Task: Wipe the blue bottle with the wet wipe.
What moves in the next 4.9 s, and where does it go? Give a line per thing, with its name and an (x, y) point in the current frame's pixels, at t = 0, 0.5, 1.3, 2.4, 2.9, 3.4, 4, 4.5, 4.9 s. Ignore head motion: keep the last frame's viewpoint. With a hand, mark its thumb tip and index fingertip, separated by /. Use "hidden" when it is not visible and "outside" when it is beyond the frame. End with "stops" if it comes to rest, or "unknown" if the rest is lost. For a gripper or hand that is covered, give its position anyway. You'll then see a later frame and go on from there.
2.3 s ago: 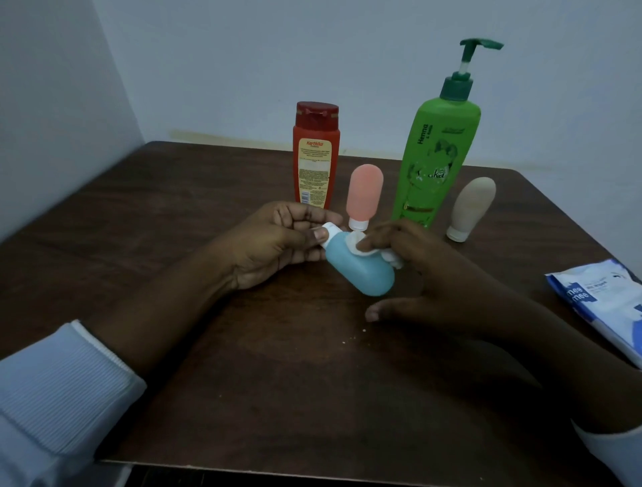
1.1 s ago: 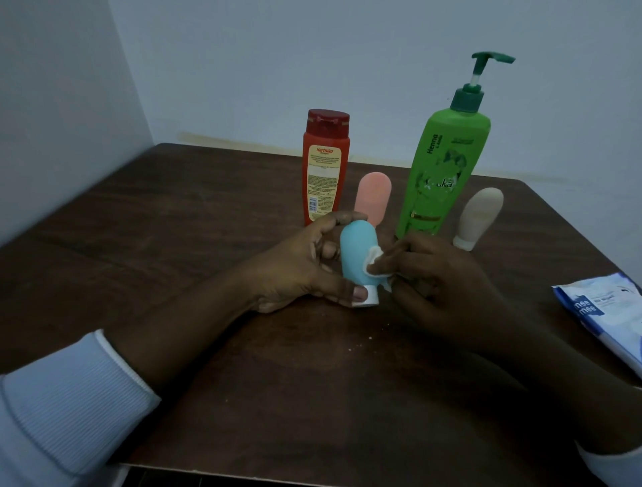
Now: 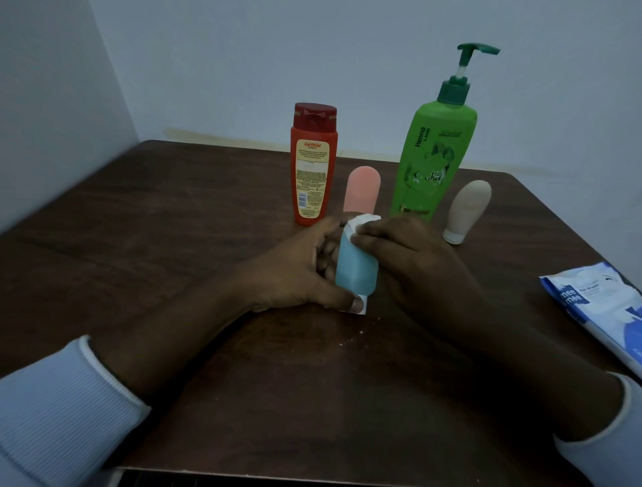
small blue squeeze bottle: (356, 265) (355, 245) (340, 232) (337, 226) (336, 222) (337, 220) (331, 222) (335, 225) (337, 226)
white wet wipe: (358, 225) (360, 229) (361, 251) (341, 259) (374, 237) (364, 240) (370, 216) (370, 220) (369, 233)
left hand: (354, 305)/(366, 222) (350, 260)/(355, 207) (339, 235)/(336, 196) (342, 224)/(345, 191) (333, 237)/(339, 184) (333, 235)/(337, 185) (332, 224)/(339, 204) (335, 229)/(345, 215) (333, 230)/(339, 216)
right hand: (378, 260)/(360, 238) (391, 251)/(368, 227) (385, 259)/(370, 243) (369, 278)/(350, 256) (372, 256)/(372, 232) (387, 248)/(374, 226) (397, 235)/(386, 209) (392, 236)/(383, 215) (388, 245)/(380, 223)

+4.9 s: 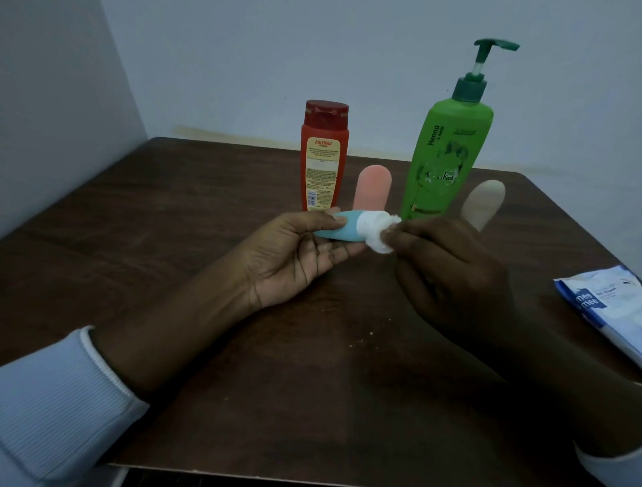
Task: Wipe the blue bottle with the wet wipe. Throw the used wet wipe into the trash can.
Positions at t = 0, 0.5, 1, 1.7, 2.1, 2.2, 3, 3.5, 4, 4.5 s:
small blue squeeze bottle: (349, 226) (343, 224) (271, 179) (276, 186) stops
white wet wipe: (381, 233) (355, 263) (366, 254) (363, 259) (365, 257) (366, 256) (402, 233) (431, 235) (453, 191) outside
left hand: (344, 230)/(350, 215) (341, 223)/(343, 197) (278, 193)/(264, 158) (276, 198)/(267, 163) (281, 182)/(252, 150) (272, 167)/(244, 146) (385, 221)/(399, 216) (436, 247)/(431, 223) (447, 189)/(463, 175) (539, 0)/outside
right hand: (400, 245)/(393, 224) (384, 269)/(369, 250) (391, 267)/(375, 247) (391, 272)/(373, 251) (391, 272)/(373, 253) (391, 269)/(373, 250) (424, 231)/(411, 222) (453, 235)/(455, 221) (466, 195)/(467, 174) outside

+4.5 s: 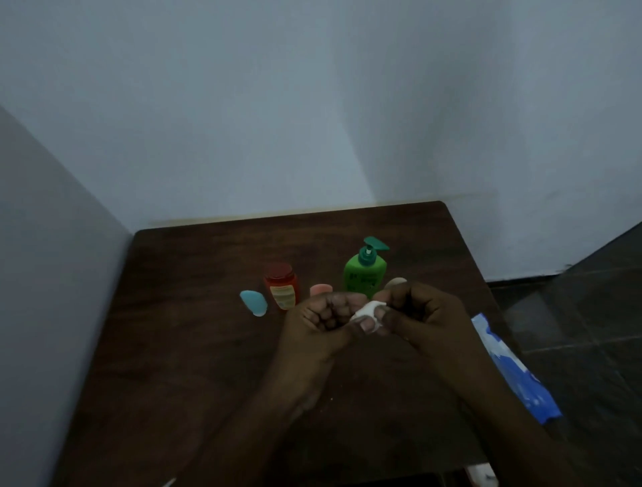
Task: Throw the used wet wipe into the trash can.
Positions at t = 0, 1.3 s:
white wet wipe: (370, 314) outside
left hand: (367, 326)/(365, 304) outside
right hand: (379, 315)/(378, 304) outside

